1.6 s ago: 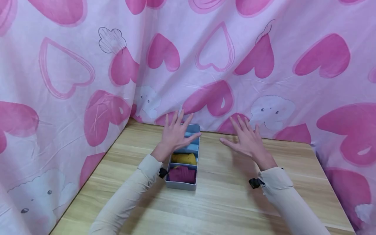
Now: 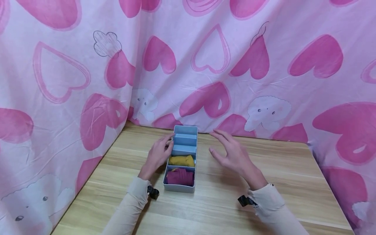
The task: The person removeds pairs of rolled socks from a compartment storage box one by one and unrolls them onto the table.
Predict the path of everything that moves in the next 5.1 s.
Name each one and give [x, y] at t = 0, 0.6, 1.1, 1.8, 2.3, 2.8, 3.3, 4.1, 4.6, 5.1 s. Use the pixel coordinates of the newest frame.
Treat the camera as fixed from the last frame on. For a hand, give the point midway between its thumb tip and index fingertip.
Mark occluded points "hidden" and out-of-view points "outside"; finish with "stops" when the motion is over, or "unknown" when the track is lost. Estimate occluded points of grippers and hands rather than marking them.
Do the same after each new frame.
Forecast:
right hand: [211, 142] [201, 151] [192, 164] [182, 175] [180, 178] [181, 182] [181, 182] [182, 181] [184, 180] [186, 177]

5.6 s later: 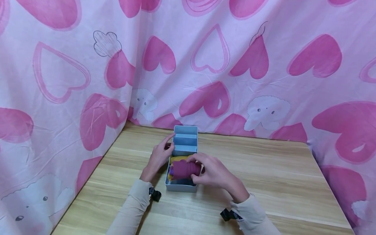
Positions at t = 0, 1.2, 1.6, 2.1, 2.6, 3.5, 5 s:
maroon and purple striped pair of socks: [184, 170] [205, 163] [214, 166] [217, 172] [218, 170] [219, 166] [220, 162]
left hand: [174, 139] [174, 139] [174, 138] [174, 138] [174, 138] [203, 156] [228, 183]
right hand: [189, 171] [210, 165] [218, 167] [220, 171] [222, 168] [223, 168] [226, 162]

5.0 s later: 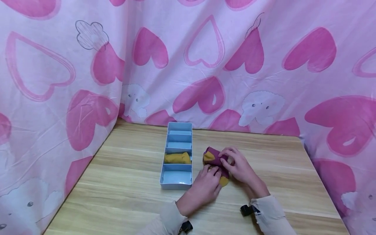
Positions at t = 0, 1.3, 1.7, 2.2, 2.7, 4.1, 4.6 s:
maroon and purple striped pair of socks: [215, 159] [214, 161] [214, 163] [214, 162] [214, 164] stops
left hand: [223, 180] [223, 184] [223, 187] [224, 190] [225, 192] [225, 199] [225, 199]
right hand: [221, 159] [217, 155] [217, 156] [218, 154] [218, 152] [219, 151] [219, 149]

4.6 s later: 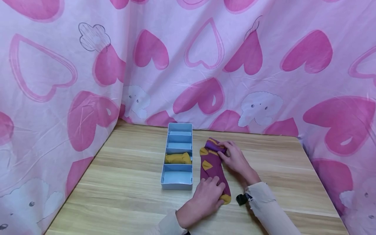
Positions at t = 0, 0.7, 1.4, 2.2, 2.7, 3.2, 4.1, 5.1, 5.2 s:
maroon and purple striped pair of socks: [213, 166] [214, 167] [215, 166] [214, 166] [216, 166] [221, 163] stops
left hand: [225, 198] [225, 199] [225, 200] [226, 200] [229, 187] [223, 168] [219, 166] [217, 174] [217, 173]
right hand: [219, 150] [222, 147] [225, 144] [228, 146] [227, 146] [223, 155] [228, 157] [230, 155] [230, 155]

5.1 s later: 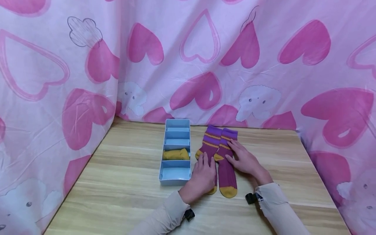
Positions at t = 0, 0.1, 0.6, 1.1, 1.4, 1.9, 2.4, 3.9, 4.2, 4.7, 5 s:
maroon and purple striped pair of socks: [219, 159] [220, 158] [213, 152] stops
left hand: [215, 169] [215, 169] [220, 157] [200, 148] [189, 143] [173, 137] [168, 139] stops
right hand: [228, 150] [228, 150] [228, 150] [215, 148] [205, 151] [195, 151] [188, 152] [177, 156] stops

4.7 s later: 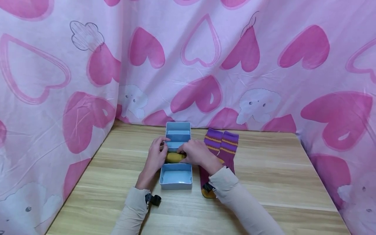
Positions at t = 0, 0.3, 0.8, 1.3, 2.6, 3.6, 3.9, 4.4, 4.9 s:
mustard yellow rolled socks: [176, 157] [175, 157] [174, 156] [176, 153] [195, 149] [219, 155] [231, 160] [245, 164] [247, 164]
left hand: [168, 143] [168, 142] [169, 142] [169, 142] [169, 142] [170, 142] [170, 142] [181, 143] [231, 168]
right hand: [178, 160] [178, 159] [180, 158] [182, 153] [206, 148] [225, 154] [236, 156] [249, 159] [252, 159]

